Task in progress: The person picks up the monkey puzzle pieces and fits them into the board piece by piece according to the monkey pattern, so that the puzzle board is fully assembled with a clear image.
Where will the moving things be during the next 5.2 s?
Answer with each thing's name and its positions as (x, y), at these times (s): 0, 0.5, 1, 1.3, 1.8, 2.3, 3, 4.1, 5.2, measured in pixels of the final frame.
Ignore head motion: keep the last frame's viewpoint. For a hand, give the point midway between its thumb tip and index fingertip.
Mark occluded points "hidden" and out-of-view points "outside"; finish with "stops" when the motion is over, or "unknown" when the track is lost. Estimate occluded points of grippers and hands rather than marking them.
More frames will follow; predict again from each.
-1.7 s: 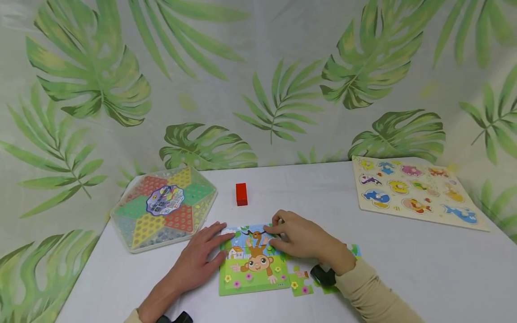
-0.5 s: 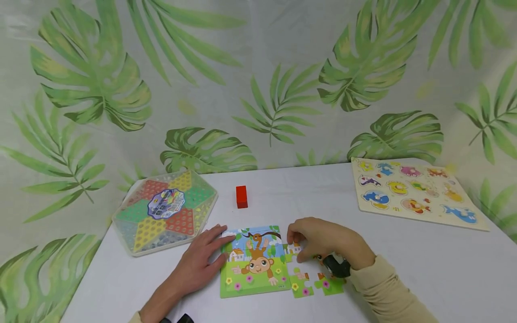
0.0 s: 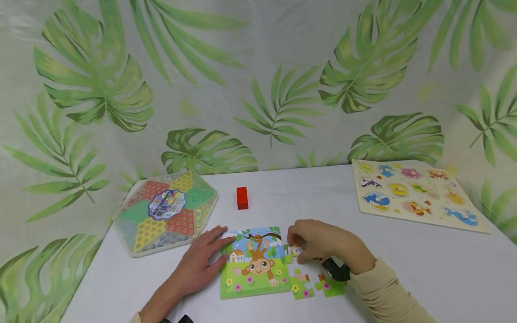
puzzle piece with house: (295, 252) (293, 250) (275, 247) (259, 252) (236, 260) stops
right hand: (297, 253) (293, 250) (276, 245) (256, 252) (238, 265) (241, 262) (250, 266) (312, 245) (307, 244)

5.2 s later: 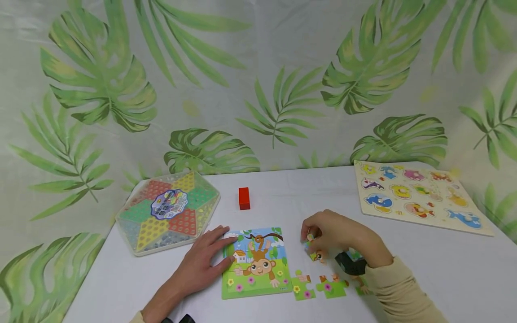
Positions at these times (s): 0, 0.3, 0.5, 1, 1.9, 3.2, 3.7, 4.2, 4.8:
puzzle piece with monkey body and eye: (316, 249) (300, 245) (291, 245) (280, 249) (289, 252) (274, 252) (260, 256) (256, 254) (255, 256)
right hand: (309, 245) (297, 237) (290, 235) (282, 243) (289, 252) (277, 248) (267, 256) (262, 258) (258, 261)

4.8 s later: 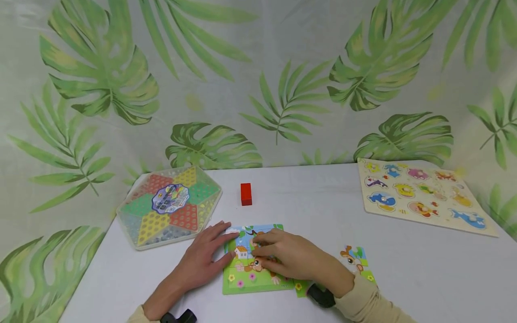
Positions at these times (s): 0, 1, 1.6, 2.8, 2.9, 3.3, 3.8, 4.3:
right hand: (260, 258) (263, 260) (270, 248) (294, 234) (297, 231) (308, 224) (318, 219) (318, 227)

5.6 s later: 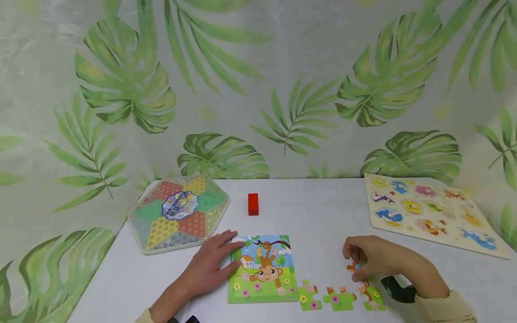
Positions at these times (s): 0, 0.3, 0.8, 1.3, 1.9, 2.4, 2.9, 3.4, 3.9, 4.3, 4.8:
puzzle piece with monkey eye and ear: (359, 266) (358, 264) (359, 264) (357, 263) (356, 261) (355, 261) (349, 258) (347, 259) (339, 253) (322, 248) (312, 252)
right hand: (352, 267) (350, 266) (355, 264) (352, 262) (353, 263) (353, 263) (347, 258) (344, 261) (335, 254) (322, 248) (311, 251)

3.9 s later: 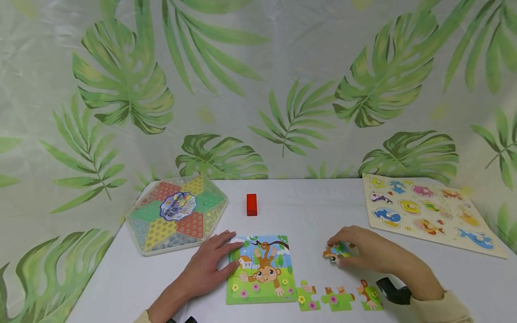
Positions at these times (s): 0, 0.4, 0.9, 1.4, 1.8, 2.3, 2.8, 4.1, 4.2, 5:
puzzle piece with monkey eye and ear: (337, 253) (320, 249) (310, 252) (299, 258) (293, 261) (289, 264) (280, 264) stops
right hand: (333, 254) (321, 248) (309, 251) (297, 257) (292, 262) (289, 265) (280, 265) (278, 267) (278, 267) (287, 268)

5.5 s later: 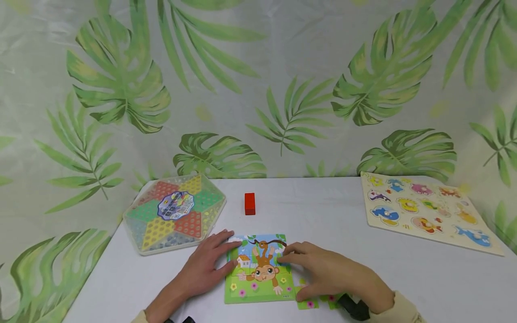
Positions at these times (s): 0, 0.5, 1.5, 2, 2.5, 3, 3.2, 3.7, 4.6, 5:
right hand: (289, 277) (294, 275) (300, 290) (301, 293) (301, 293) (301, 291) (302, 294) (302, 295) (301, 295) (302, 287)

